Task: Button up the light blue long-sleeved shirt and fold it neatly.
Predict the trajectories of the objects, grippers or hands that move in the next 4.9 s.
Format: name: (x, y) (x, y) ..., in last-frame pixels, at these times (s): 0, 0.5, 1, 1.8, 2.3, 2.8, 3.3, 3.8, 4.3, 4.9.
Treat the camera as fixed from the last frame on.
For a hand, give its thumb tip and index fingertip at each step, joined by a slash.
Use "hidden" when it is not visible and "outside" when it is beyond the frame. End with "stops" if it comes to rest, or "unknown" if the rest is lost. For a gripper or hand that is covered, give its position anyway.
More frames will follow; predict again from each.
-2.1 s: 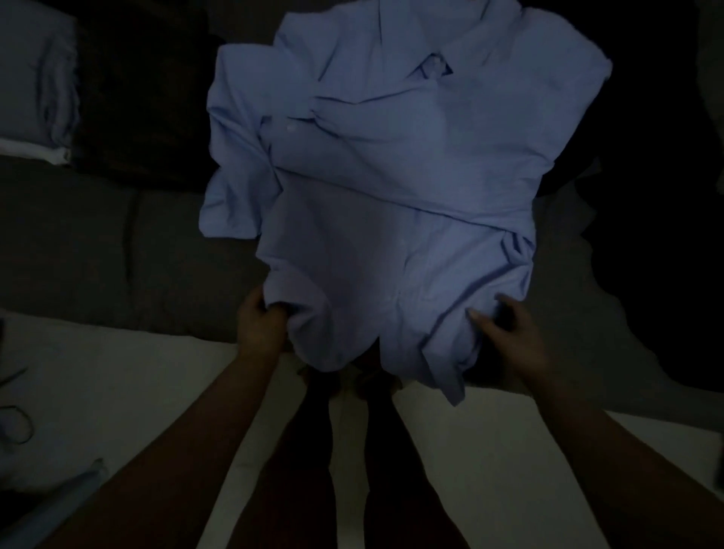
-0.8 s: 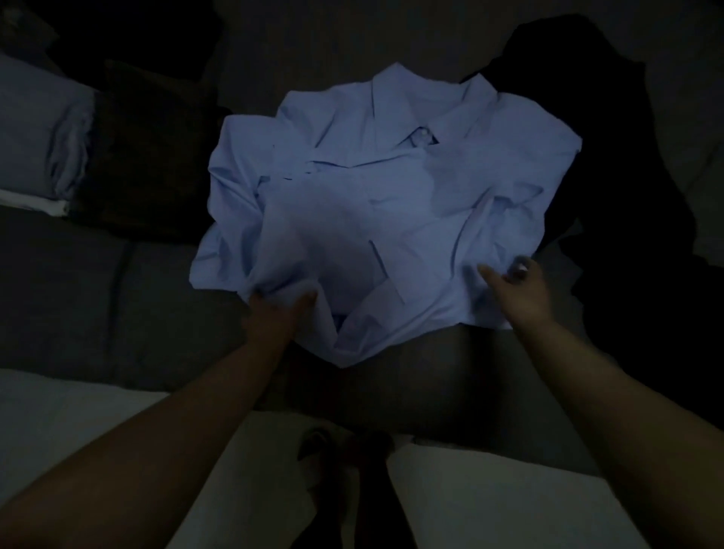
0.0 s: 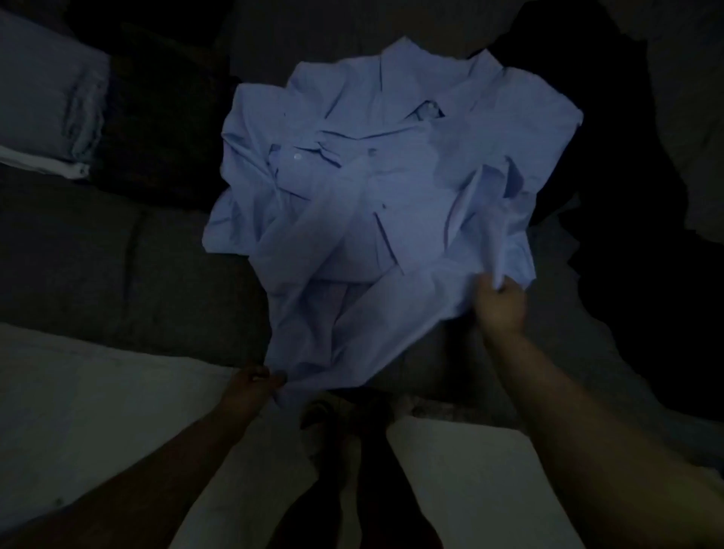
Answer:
light blue long-sleeved shirt: (390, 215) (390, 237) (389, 234) (393, 235) (393, 242) (391, 241) (387, 238) (400, 237) (405, 233) (372, 199)
left hand: (282, 378)/(280, 386) (276, 364)/(251, 356) (274, 291)/(259, 273) (273, 328)/(279, 322) (282, 418)/(290, 417) (371, 405)/(372, 422) (448, 331)/(454, 296) (443, 353)/(442, 300) (418, 323)/(408, 301) (228, 201)/(228, 199)
right hand: (483, 277)/(479, 290) (478, 384)/(483, 400) (464, 340)/(479, 339) (476, 317)/(453, 302) (465, 425)/(469, 403) (422, 426)/(435, 448) (507, 361)/(521, 359) (523, 353)/(522, 331) (495, 284)/(494, 292) (214, 179)/(234, 186)

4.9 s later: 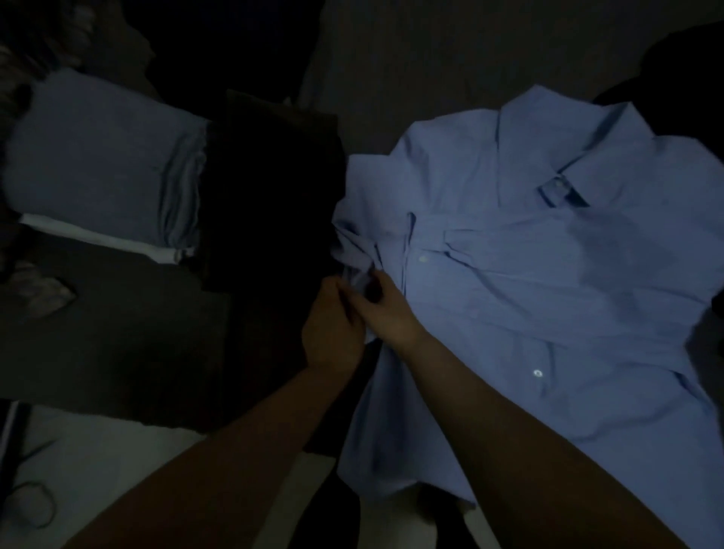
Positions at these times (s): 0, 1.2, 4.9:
light blue long-sleeved shirt: (532, 311) (543, 300) (532, 342)
left hand: (346, 298)/(342, 291) (417, 172)/(433, 137) (505, 455)/(492, 439)
right hand: (338, 280)/(348, 275) (596, 300)/(580, 280) (682, 450)/(678, 463)

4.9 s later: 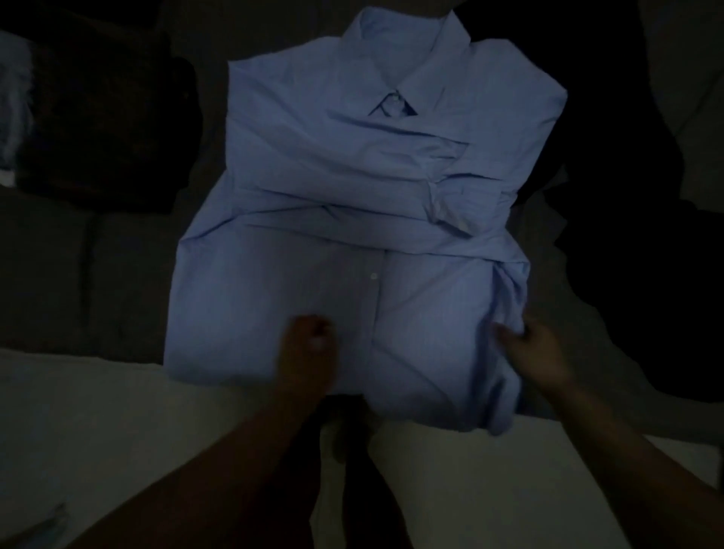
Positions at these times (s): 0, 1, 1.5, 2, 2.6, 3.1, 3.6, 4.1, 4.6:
light blue long-sleeved shirt: (368, 238) (351, 208) (281, 212) (279, 215) (262, 204) (291, 208) (299, 209) (309, 197) (308, 176)
left hand: (346, 343)/(342, 334) (321, 290)/(317, 310) (181, 338)/(173, 350) (224, 261)/(225, 255) (184, 266)/(175, 285) (202, 295)/(189, 317) (252, 110)/(232, 111) (250, 89)/(258, 83) (267, 78)/(269, 76)
right hand: (495, 320)/(496, 334) (520, 75)/(537, 78) (223, 47)/(239, 44) (268, 81)/(240, 23) (217, 80)/(229, 44) (257, 170)/(262, 145) (356, 92)/(369, 104) (371, 20)/(385, 38) (341, 37)/(355, 63)

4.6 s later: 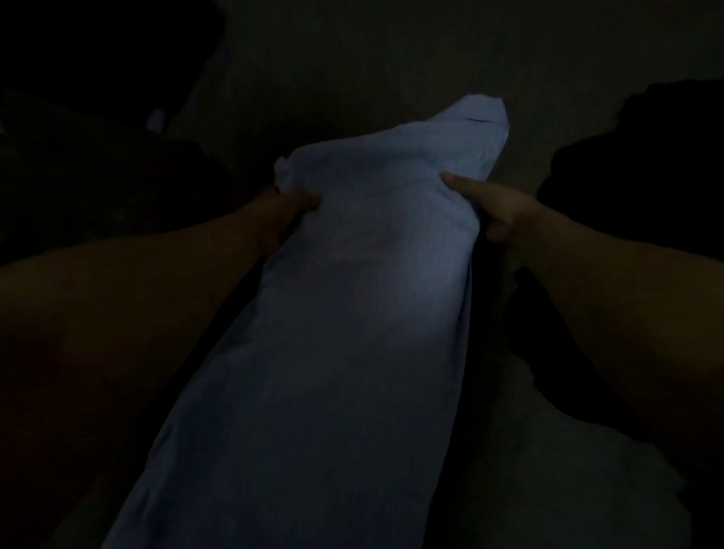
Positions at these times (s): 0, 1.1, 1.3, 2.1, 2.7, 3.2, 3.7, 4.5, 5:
light blue long-sleeved shirt: (351, 328) (298, 481) (292, 472) (307, 458) (302, 459) (340, 437) (369, 447) (364, 425) (366, 414)
left hand: (319, 193)/(322, 191) (207, 380)/(209, 363) (256, 297)/(229, 294) (239, 241)/(238, 252) (328, 365)/(322, 260) (329, 227)/(314, 215) (222, 392)/(254, 362) (303, 301)/(302, 273) (286, 226)/(277, 240)
right hand: (434, 175)/(435, 187) (389, 487)/(378, 461) (430, 360)/(436, 363) (446, 313)/(476, 327) (384, 371)/(418, 304) (520, 299)/(522, 263) (475, 501)/(461, 446) (481, 366)/(504, 351) (548, 361)/(532, 367)

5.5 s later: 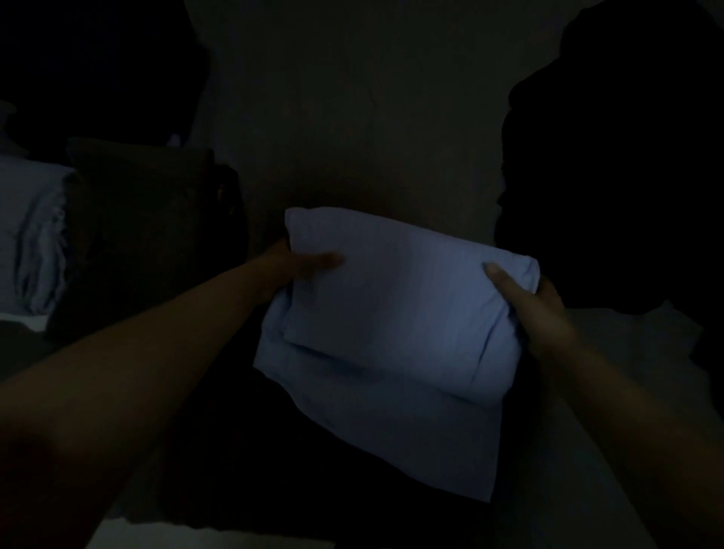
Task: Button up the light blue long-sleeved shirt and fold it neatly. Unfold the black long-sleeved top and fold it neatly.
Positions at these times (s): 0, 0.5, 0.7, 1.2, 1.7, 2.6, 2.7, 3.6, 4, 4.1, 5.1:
light blue long-sleeved shirt: (396, 334) (400, 339) (398, 339) (387, 367) (381, 369) (343, 322) (346, 308) (347, 259) (283, 69) (284, 91) (287, 96)
black long-sleeved top: (583, 238) (583, 238) (583, 238) (583, 238) (583, 238) (583, 238) (583, 238) (583, 238) (583, 238) (583, 238) (586, 222)
left hand: (345, 250)/(327, 234) (325, 266)/(283, 267) (343, 293)/(303, 287) (301, 380)/(279, 377) (304, 272)/(315, 284) (336, 394)/(353, 392) (358, 381)/(384, 375) (297, 237)/(313, 238) (228, 38)/(167, 14) (277, 101)/(235, 45) (395, 301)/(366, 244)
right hand: (487, 268)/(510, 263) (493, 287)/(533, 291) (455, 347)/(490, 347) (447, 449)/(453, 430) (432, 359)/(455, 350) (397, 268)/(402, 222) (391, 234)/(401, 160) (366, 264)/(377, 266) (303, 40)/(336, 72) (301, 103)/(335, 119) (550, 298)/(602, 240)

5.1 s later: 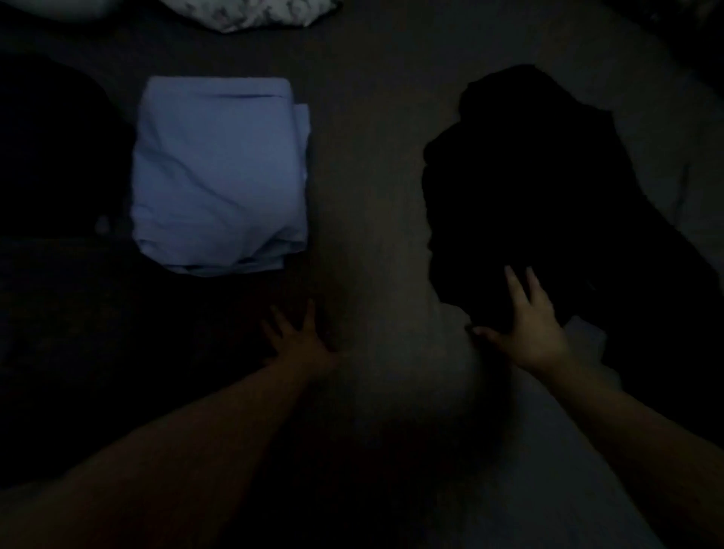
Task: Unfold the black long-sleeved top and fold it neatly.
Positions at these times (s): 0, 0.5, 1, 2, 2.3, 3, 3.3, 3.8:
black long-sleeved top: (498, 260) (460, 322) (410, 395) (345, 499) (340, 506) (335, 533) outside outside
left hand: (348, 350)/(313, 298) (405, 335)/(376, 332) (328, 463)/(325, 466) (273, 528)/(282, 502) outside/(289, 545) (278, 485)/(275, 452) (392, 540)/(391, 501) (259, 533)/(257, 523)
right hand: (482, 328)/(514, 272) (422, 409)/(419, 382) (371, 481)/(396, 453) outside (339, 481)/(406, 412) (370, 534)/(369, 530) (383, 519)/(369, 393) outside

